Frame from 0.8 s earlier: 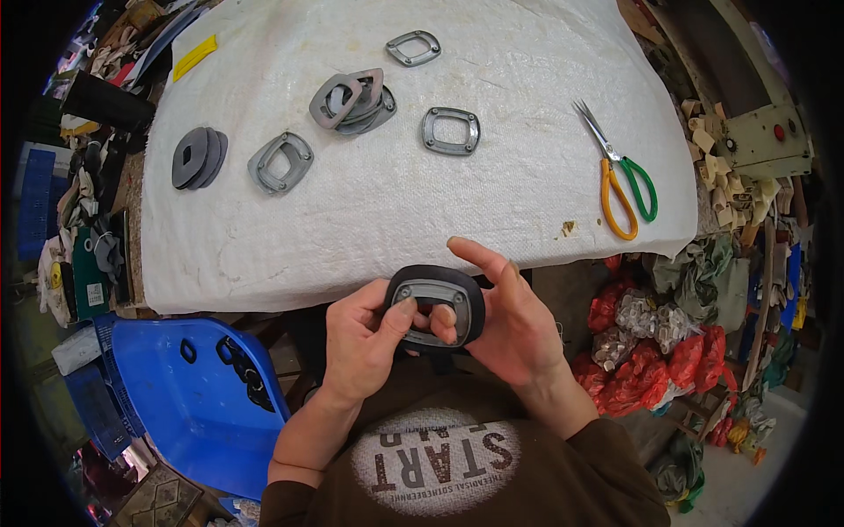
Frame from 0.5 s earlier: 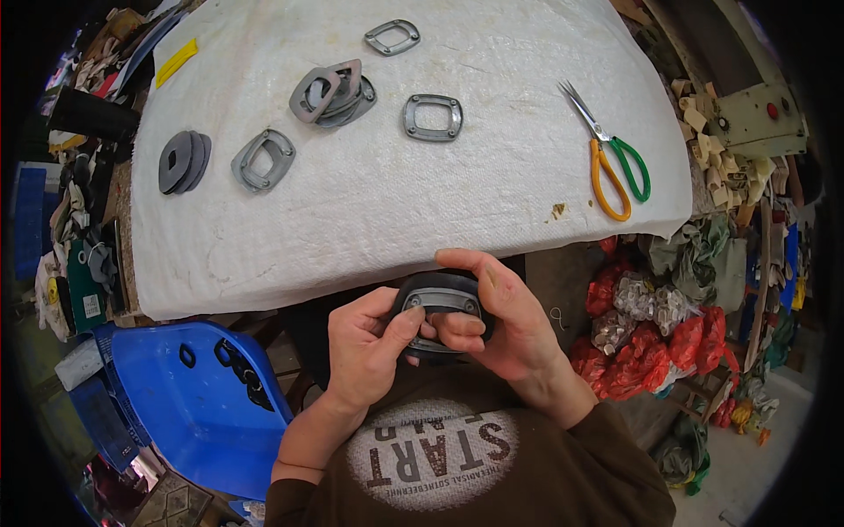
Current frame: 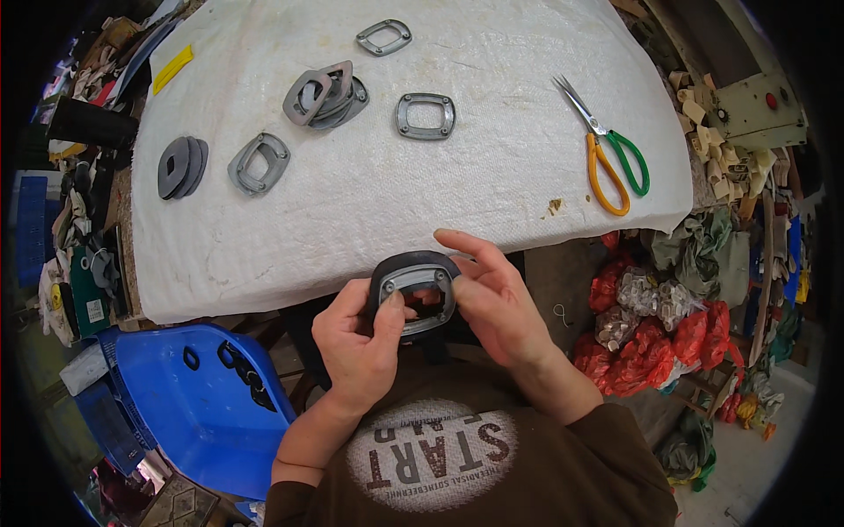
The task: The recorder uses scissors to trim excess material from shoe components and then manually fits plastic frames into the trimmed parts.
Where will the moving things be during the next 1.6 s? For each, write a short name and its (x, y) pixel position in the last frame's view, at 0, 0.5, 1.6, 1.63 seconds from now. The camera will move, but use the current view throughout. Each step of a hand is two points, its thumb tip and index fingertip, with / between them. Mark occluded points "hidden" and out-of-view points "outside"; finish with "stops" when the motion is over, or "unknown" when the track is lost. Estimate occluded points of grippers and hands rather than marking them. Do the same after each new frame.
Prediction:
black shoe component with gray plastic frame: (415, 295) (426, 297) (437, 299) (437, 298)
left hand: (396, 294)/(402, 292) (402, 302)/(407, 299) (418, 297)/(425, 296) (418, 297)/(425, 295)
right hand: (452, 287)/(436, 236) (440, 299)/(452, 255) stops

